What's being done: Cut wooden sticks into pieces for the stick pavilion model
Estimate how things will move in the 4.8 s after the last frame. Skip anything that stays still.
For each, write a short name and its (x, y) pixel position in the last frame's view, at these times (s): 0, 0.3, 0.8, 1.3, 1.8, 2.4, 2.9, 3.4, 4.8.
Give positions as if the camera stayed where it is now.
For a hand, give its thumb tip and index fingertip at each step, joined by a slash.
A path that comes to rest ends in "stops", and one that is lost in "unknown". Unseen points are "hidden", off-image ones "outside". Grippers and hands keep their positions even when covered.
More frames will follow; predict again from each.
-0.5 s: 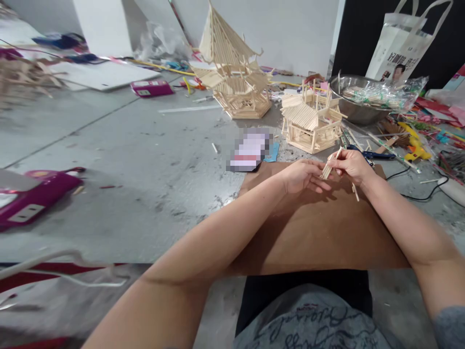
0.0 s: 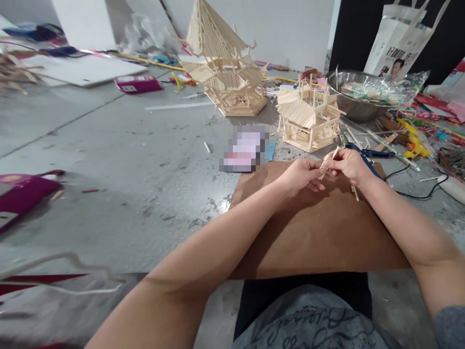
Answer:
bunch of short wooden sticks: (325, 166) (319, 157) (290, 154) (288, 155) stops
medium-length wooden stick: (332, 159) (330, 158) (333, 158) (329, 159) (325, 164) (310, 160) (310, 159) (308, 162) (305, 152)
short wooden stick: hidden hidden hidden (308, 153) (320, 172) (305, 157) (305, 157) (302, 158) (306, 157)
left hand: (332, 170)/(332, 174) (321, 165)/(321, 170) (280, 160)/(282, 161) (307, 162)/(305, 172) (328, 173)/(329, 182) (318, 160)/(312, 166) (319, 162)/(315, 164) (314, 158)/(313, 162) (314, 157)/(311, 161)
right hand: (322, 163)/(326, 162) (323, 157)/(326, 155) (326, 158)/(331, 153) (323, 158)/(327, 155) (320, 164)/(321, 162) (316, 162)/(322, 173) (315, 169)/(317, 178) (320, 167)/(320, 176) (356, 133)/(355, 142)

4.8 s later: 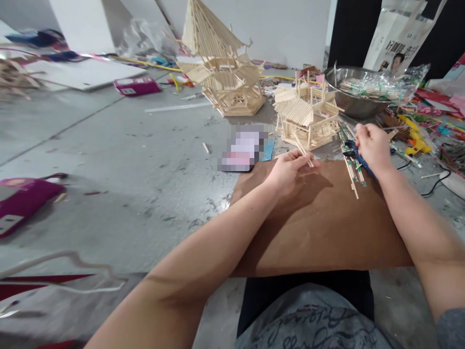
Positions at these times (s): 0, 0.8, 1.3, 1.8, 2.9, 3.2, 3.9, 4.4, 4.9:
blue pipe cutter: (360, 157) (360, 157) (360, 157) (360, 157) (366, 150) (388, 120) (347, 140) (353, 143) (335, 152)
medium-length wooden stick: (303, 150) (323, 162) (321, 167) (319, 171) (313, 158) (314, 156) (320, 163) (315, 155) (310, 147)
short wooden stick: (304, 155) (318, 172) (318, 176) hidden (314, 168) (314, 165) (319, 170) (312, 164) hidden
left hand: (313, 155)/(310, 159) (328, 168)/(331, 176) (326, 177)/(329, 182) unknown
right hand: (354, 130)/(354, 140) (318, 162)/(321, 164) (317, 167)/(318, 170) (318, 175)/(320, 177) (373, 162)/(378, 164) (388, 143)/(396, 143) (349, 163)/(338, 154) (347, 170)/(340, 153) (347, 173)/(342, 148)

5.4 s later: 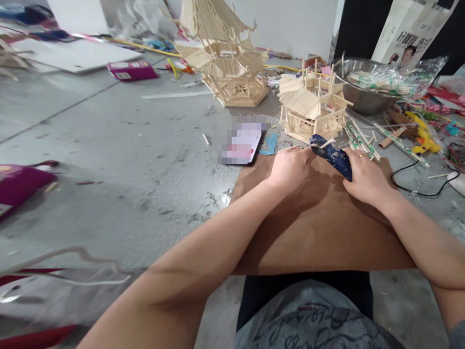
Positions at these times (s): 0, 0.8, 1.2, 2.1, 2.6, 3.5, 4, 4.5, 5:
blue pipe cutter: (333, 156) (332, 156) (332, 157) (340, 164) (369, 144) (360, 142) (359, 142) (401, 123) (386, 132)
medium-length wooden stick: (321, 146) (322, 147) (322, 149) (311, 155) hidden hidden hidden hidden hidden
short wooden stick: hidden hidden hidden hidden hidden (309, 157) (310, 159) (304, 150) (297, 148)
left hand: (311, 155)/(309, 163) (312, 156)/(310, 162) (313, 157)/(310, 164) (307, 161)/(305, 171) (290, 151)/(288, 158) (314, 160)/(309, 163) (312, 162)/(309, 166) (303, 155)/(300, 162) (292, 150)/(289, 159)
right hand: (348, 177)/(342, 152) (348, 176)/(342, 154) (345, 175)/(341, 159) (341, 179)/(342, 178) (358, 158)/(360, 157) (354, 162)/(354, 153) (355, 162)/(354, 153) (380, 139)/(391, 129) (378, 147)/(396, 136)

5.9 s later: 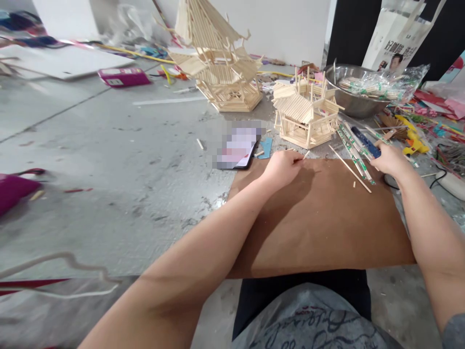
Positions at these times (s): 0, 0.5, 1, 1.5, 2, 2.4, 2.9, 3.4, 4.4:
blue pipe cutter: (367, 143) (343, 150) (342, 153) (350, 148) (350, 148) (340, 149) (328, 159) (325, 160) (326, 163)
short wooden stick: (306, 155) (325, 174) (328, 176) (318, 172) (322, 171) (322, 170) (309, 163) hidden hidden
wooden stick offcut: hidden (332, 172) (330, 173) (320, 169) (324, 169) (324, 168) (312, 160) hidden hidden
left hand: (304, 162)/(303, 169) (331, 176)/(334, 180) (335, 180)/(339, 174) (318, 176)/(319, 178) (320, 178)/(321, 183) (319, 175)/(319, 182) (309, 163)/(308, 173) stops
right hand: (372, 162)/(372, 156) (331, 174)/(334, 164) (328, 176)/(330, 168) (338, 168)/(336, 165) (339, 167)/(338, 166) (347, 169)/(343, 152) (342, 176)/(340, 158) (343, 176)/(339, 160) (341, 175)/(339, 165)

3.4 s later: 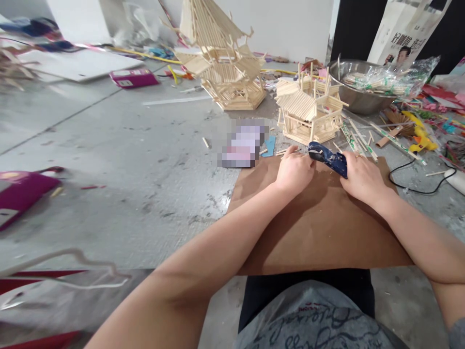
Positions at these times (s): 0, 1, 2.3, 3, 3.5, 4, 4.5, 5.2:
blue pipe cutter: (329, 158) (329, 160) (355, 140) (349, 149) (358, 141) (355, 145) (356, 144) (366, 141)
short wooden stick: hidden hidden (291, 144) (307, 149) (331, 176) stops
long wooden stick: (355, 165) (355, 165) (355, 165) (355, 165) (344, 141) (340, 144) (342, 144) (348, 145)
left hand: (312, 162)/(309, 171) (310, 164)/(310, 171) (287, 151)/(288, 157) (306, 156)/(305, 162) (332, 180)/(336, 178) (331, 181)/(333, 184) (334, 180)/(328, 189) (333, 182)/(327, 189)
right hand: (347, 174)/(343, 158) (344, 173)/(342, 163) (360, 157)/(362, 154) (359, 166)/(358, 161) (338, 165)/(341, 162) (336, 169)/(338, 167) (335, 169)/(337, 167) (343, 165)/(344, 162)

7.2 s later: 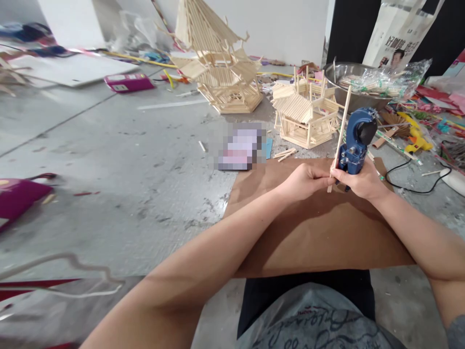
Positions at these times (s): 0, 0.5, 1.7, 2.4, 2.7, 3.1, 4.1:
blue pipe cutter: (356, 143) (362, 140) (357, 144) (348, 147) (357, 142) (365, 140) (329, 157)
short wooden stick: (330, 181) (320, 166) (321, 173) (327, 184) (327, 183) (330, 177) (307, 154)
long wooden stick: (341, 136) (329, 130) (324, 136) (331, 147) (343, 141) (350, 137) (347, 124)
left hand: (336, 182)/(332, 191) (321, 171)/(319, 179) (323, 175)/(319, 184) (334, 189)/(331, 195) (339, 181)/(332, 193) (339, 177)/(339, 184) (308, 156)/(307, 161)
right hand: (332, 171)/(335, 168) (337, 164)/(341, 158) (338, 163)/(341, 162) (327, 176)/(333, 173) (330, 169)/(337, 167) (334, 165)/(340, 163) (339, 175)/(338, 157)

